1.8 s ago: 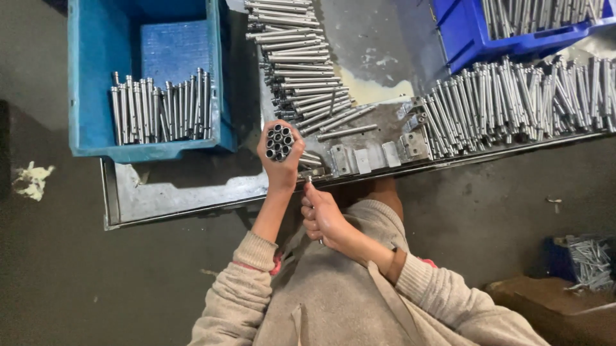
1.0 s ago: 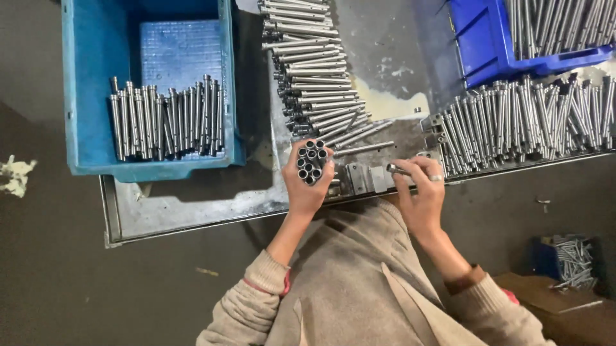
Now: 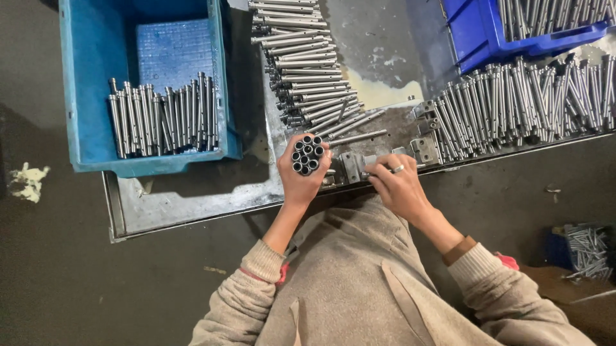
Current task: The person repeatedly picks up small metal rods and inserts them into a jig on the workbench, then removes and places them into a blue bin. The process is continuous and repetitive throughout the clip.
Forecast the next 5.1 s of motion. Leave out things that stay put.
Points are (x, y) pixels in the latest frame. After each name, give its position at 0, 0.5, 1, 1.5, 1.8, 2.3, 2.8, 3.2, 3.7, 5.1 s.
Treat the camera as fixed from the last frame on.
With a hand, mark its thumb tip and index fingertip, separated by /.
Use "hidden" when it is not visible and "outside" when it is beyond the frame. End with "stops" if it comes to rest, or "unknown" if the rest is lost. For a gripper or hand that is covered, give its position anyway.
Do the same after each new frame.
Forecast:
bundle of steel tubes: (307, 156) (304, 160) (311, 157) (295, 156) (293, 153) (296, 155) (300, 157) (298, 158) (316, 156) (286, 152)
steel tube: (388, 173) (416, 184) hidden hidden hidden hidden hidden hidden hidden hidden
steel tube: hidden hidden hidden (343, 185) (325, 213) (315, 235) (385, 173) (414, 175) hidden hidden
left hand: (328, 151)/(321, 142) (326, 149)/(320, 143) (341, 157)/(318, 139) (321, 145)/(308, 140) (317, 142)/(308, 139) (317, 151)/(312, 145) (316, 149)/(311, 141) (322, 146)/(316, 140) (337, 153)/(327, 143) (305, 142)/(311, 155)
right hand: (371, 179)/(370, 173) (402, 182)/(401, 177) (388, 136)/(381, 121) (345, 174)/(329, 187) (322, 187)/(316, 206) (312, 215)/(319, 231) (369, 176)/(368, 169) (399, 174)/(397, 171) (370, 141)/(364, 131) (311, 178)/(310, 200)

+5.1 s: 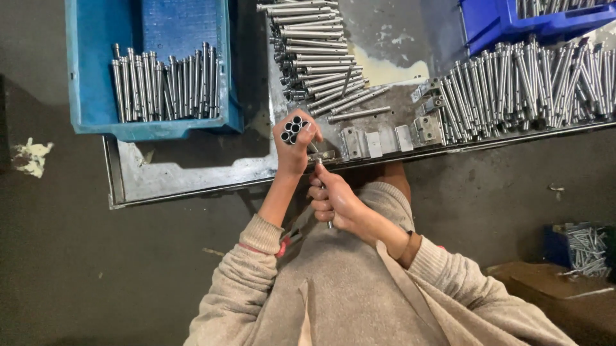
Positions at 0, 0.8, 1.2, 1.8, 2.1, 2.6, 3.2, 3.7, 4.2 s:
bundle of steel tubes: (295, 131) (293, 128) (288, 127) (300, 131) (308, 134) (307, 132) (301, 126) (299, 107) (296, 117)
steel tube: (324, 193) (355, 15) (319, 11) (356, 31) (356, 31) (356, 31) outside outside hidden
left hand: (315, 120)/(321, 135) (310, 119)/(312, 133) (312, 117)/(306, 124) (330, 125)/(317, 122) (334, 132)/(324, 129) (337, 133)/(324, 129) (331, 117)/(316, 119) (326, 102)/(313, 102) (320, 106)/(314, 104)
right hand: (319, 160)/(316, 182) (346, 18)/(336, 17) (301, 11)/(290, 1) (322, 117)/(323, 119) (328, 123)/(334, 125) (336, 107)/(343, 111) (373, 5)/(378, 3) outside (357, 81)/(342, 90)

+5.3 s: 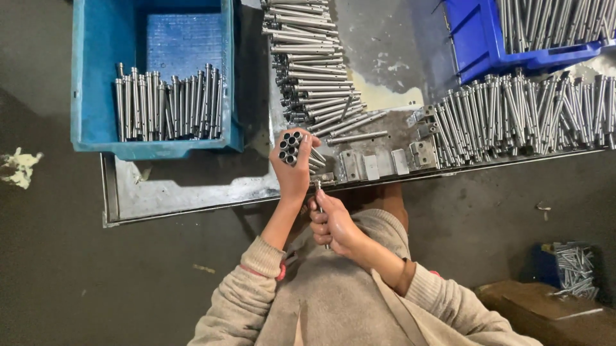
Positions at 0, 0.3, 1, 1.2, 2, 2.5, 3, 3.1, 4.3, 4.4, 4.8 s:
bundle of steel tubes: (291, 148) (292, 149) (300, 149) (302, 151) (299, 153) (298, 153) (307, 153) (315, 153) (301, 154) (317, 157) (312, 148)
steel tube: (322, 214) (307, 223) (383, 163) (404, 191) (393, 163) (392, 164) (514, 113) (534, 97) hidden hidden hidden
left hand: (308, 132)/(315, 138) (307, 130)/(314, 134) (319, 141)/(323, 140) (320, 142)/(323, 141) (316, 144)/(320, 142) (315, 145)/(320, 142) (324, 145)/(327, 144) (331, 148)/(336, 150) (324, 141)/(321, 151) (341, 145)/(336, 153) (338, 141)/(333, 140)
right hand: (320, 189)/(313, 206) (309, 208)/(312, 231) (362, 173)/(365, 170) (377, 195)/(377, 190) (366, 168)/(367, 164) (366, 169)/(367, 164) (490, 113)/(498, 104) (518, 92)/(553, 75) (328, 196)/(323, 219) (327, 191)/(327, 215) (327, 189)/(321, 210)

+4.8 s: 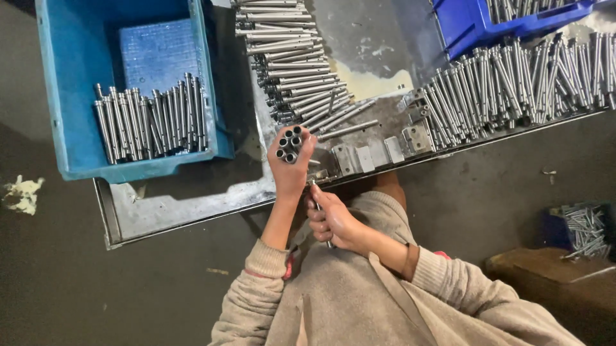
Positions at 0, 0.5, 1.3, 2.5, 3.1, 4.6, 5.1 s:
bundle of steel tubes: (290, 144) (291, 155) (291, 149) (283, 145) (277, 136) (290, 154) (278, 148)
steel tube: (321, 213) (335, 205) (379, 164) hidden hidden hidden hidden
steel tube: hidden hidden hidden (335, 176) (313, 198) (435, 101) hidden
left hand: (315, 134)/(310, 134) (314, 136)/(315, 135) (314, 136)/(309, 128) (307, 128)/(303, 127) (294, 124)/(298, 117) (310, 144)/(312, 128) (301, 132)/(305, 127)
right hand: (313, 183)/(309, 204) (330, 175)/(325, 195) (358, 169)/(358, 164) (336, 161)/(321, 175) (308, 171)/(306, 192) (412, 115)/(421, 96) (321, 176)/(311, 193)

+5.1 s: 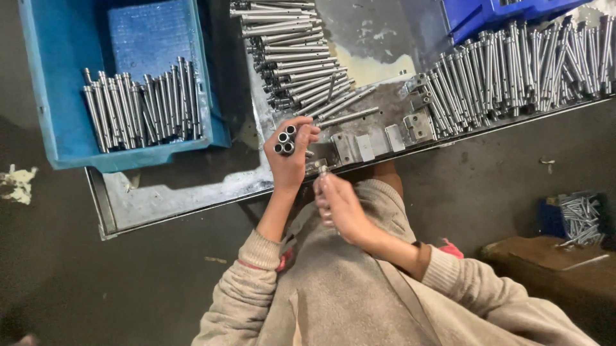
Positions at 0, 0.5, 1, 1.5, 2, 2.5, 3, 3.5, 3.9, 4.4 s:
bundle of steel tubes: (286, 140) (286, 139) (294, 149) (303, 147) (287, 151) (291, 143) (282, 149) (283, 134) (304, 148) (298, 150)
steel tube: (325, 194) (299, 233) (384, 151) (456, 90) hidden hidden hidden hidden hidden hidden
steel tube: hidden hidden hidden hidden (347, 143) (320, 198) (375, 148) (408, 140) hidden hidden
left hand: (310, 124)/(314, 118) (303, 125)/(306, 114) (300, 133)/(315, 123) (300, 139)/(321, 129) (296, 135)/(319, 124) (286, 129)/(315, 135) (289, 136)/(313, 137) (295, 123)/(309, 117) (301, 141)/(330, 124) (311, 139)/(330, 129)
right hand: (329, 170)/(319, 187) (297, 221)/(305, 229) (363, 158)/(359, 153) (442, 95)/(462, 70) (329, 142)/(324, 150) (311, 177)/(310, 198) (361, 156)/(359, 148) (394, 145)/(392, 139) (384, 125)/(378, 107) (322, 166)/(311, 152)

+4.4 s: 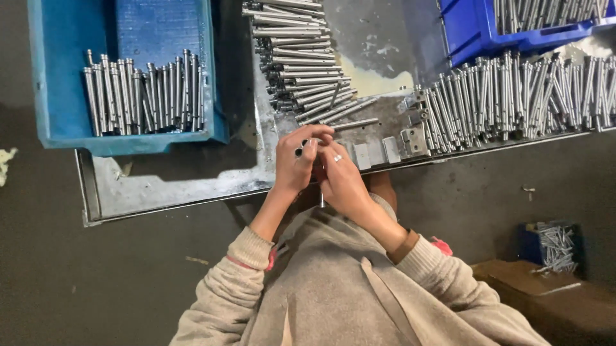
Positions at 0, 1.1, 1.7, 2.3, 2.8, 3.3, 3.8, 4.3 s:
steel tube: (321, 179) (311, 193) (313, 192) (310, 197) (314, 199) (371, 162) (439, 100) hidden
steel tube: hidden (302, 139) (299, 139) (297, 138) (296, 143) (298, 148) (302, 142) (330, 139)
left hand: (315, 140)/(333, 132) (289, 132)/(318, 118) (286, 133)/(315, 120) (286, 132)/(315, 120) (284, 135)/(315, 124) (279, 140)/(313, 127) (285, 139)/(314, 122) (295, 137)/(319, 113)
right hand: (321, 168)/(312, 154) (308, 178)/(301, 195) (309, 178)/(305, 195) (308, 180)/(304, 198) (322, 202)/(309, 190) (350, 167)/(351, 164) (430, 107)/(447, 85) (321, 146)/(316, 150)

